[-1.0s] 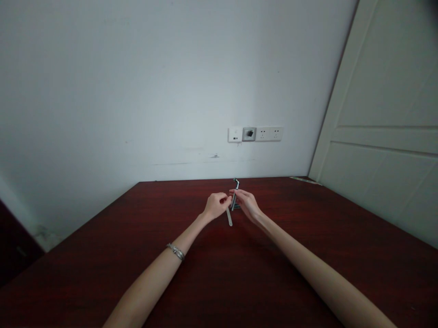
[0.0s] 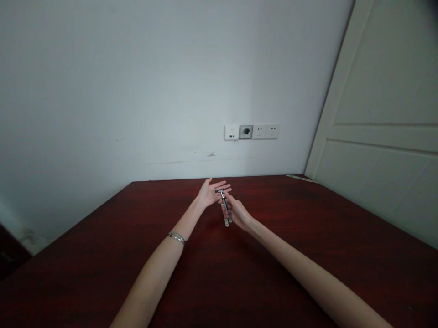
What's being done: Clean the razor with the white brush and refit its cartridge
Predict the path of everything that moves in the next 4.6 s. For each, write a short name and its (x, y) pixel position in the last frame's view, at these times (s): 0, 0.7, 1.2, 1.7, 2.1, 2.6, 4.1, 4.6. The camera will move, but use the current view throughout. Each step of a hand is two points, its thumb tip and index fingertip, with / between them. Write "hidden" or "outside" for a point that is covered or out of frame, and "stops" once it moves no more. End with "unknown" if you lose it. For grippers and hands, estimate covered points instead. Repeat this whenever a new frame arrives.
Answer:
silver and black razor handle: (226, 205) (228, 209) (227, 210) (228, 211) (231, 204) (234, 202) (231, 185) (224, 186)
dark razor cartridge: (220, 190) (222, 193) (221, 195) (221, 195) (216, 196) (206, 202) stops
left hand: (213, 178)/(226, 182) (217, 182)/(231, 187) (218, 184)/(232, 189) (218, 185)/(232, 189) (214, 186)/(225, 189) (204, 189)/(212, 194) (222, 193)/(223, 188) (230, 194)/(229, 188)
right hand: (226, 193)/(222, 203) (224, 195)/(225, 208) (221, 197)/(224, 209) (222, 197)/(225, 209) (228, 190)/(227, 205) (232, 188)/(231, 201) (228, 180)/(226, 180) (221, 185)/(221, 183)

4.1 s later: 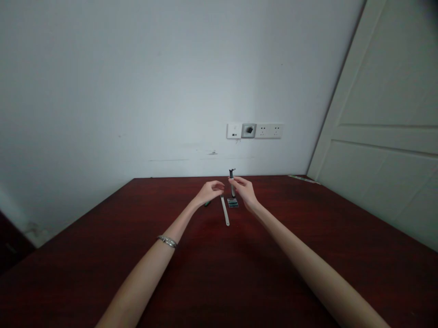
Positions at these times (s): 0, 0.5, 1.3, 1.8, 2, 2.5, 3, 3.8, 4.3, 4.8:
silver and black razor handle: (233, 184) (225, 185) (219, 183) (220, 184) (219, 184) (217, 188) (216, 188) (216, 192) stops
white brush: (225, 210) (225, 210) (225, 210) (227, 208) (235, 193) (238, 179) (230, 178) (236, 185) (235, 185) (231, 185)
left hand: (224, 192)/(225, 187) (231, 193)/(230, 187) (224, 186)/(224, 186) (225, 187)/(225, 187) (224, 189)/(224, 188) (219, 194)/(220, 189) (217, 192)/(219, 191) (219, 198)/(220, 194) stops
right hand: (230, 179)/(228, 180) (223, 184)/(223, 182) (222, 209)/(224, 204) (225, 207)/(224, 204) (233, 194)/(232, 188) (247, 186)/(240, 177) (245, 184)/(233, 176) (251, 191)/(237, 183) stops

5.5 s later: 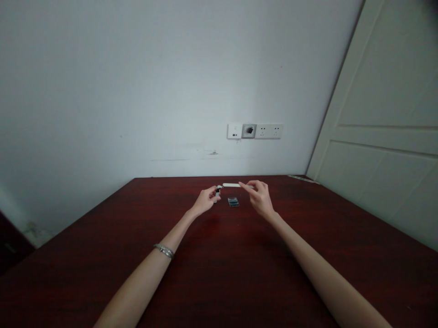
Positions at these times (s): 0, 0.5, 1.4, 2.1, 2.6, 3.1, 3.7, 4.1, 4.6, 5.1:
right hand: (251, 190)/(239, 183) (252, 190)/(238, 184) (248, 193)/(234, 186) (251, 192)/(244, 181) (238, 195)/(231, 186) (237, 196)/(230, 187) (237, 194)/(232, 184) (237, 196)/(232, 185) stops

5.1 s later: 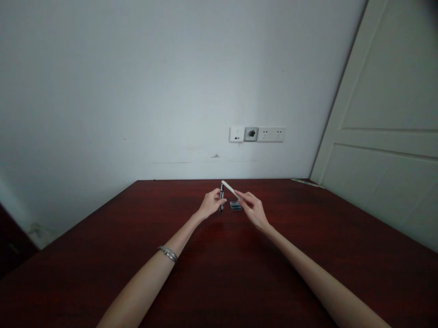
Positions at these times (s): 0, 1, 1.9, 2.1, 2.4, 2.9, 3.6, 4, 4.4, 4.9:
white brush: (233, 191) (234, 187) (237, 183) stops
right hand: (240, 199)/(235, 190) (237, 187)/(245, 191) (241, 184)/(246, 189) stops

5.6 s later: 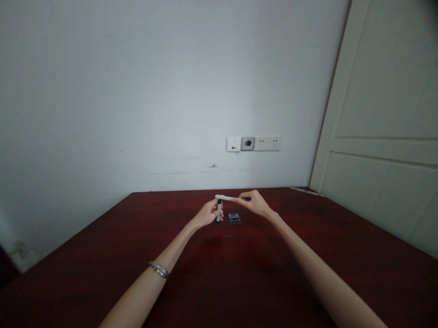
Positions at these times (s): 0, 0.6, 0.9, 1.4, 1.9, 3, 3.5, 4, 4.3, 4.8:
white brush: (231, 199) (233, 197) (236, 195) (230, 198) (229, 201) (227, 207) (227, 204) (224, 209) stops
right hand: (235, 200)/(240, 206) (237, 198)/(242, 206) (238, 195)/(244, 204) (232, 204)/(230, 208) (230, 206)/(229, 212) (227, 214)/(224, 217) (226, 214)/(223, 216) (224, 217)/(221, 218) (223, 213)/(221, 217) (222, 214)/(220, 220)

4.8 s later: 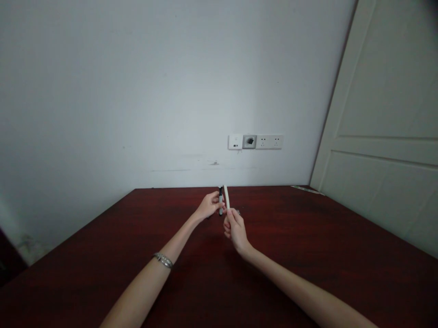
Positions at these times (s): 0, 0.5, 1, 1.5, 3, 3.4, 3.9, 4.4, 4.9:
white brush: (228, 204) (227, 205) (228, 203) (228, 201) (225, 198) (227, 196) (224, 200) (223, 205) (243, 189)
right hand: (228, 210)/(225, 216) (227, 210)/(225, 216) (226, 207)/(224, 213) (227, 207)/(225, 213) (224, 206)/(222, 212) (226, 204)/(224, 211) (225, 207)/(223, 214) (225, 211)/(222, 217) (243, 195)/(243, 207)

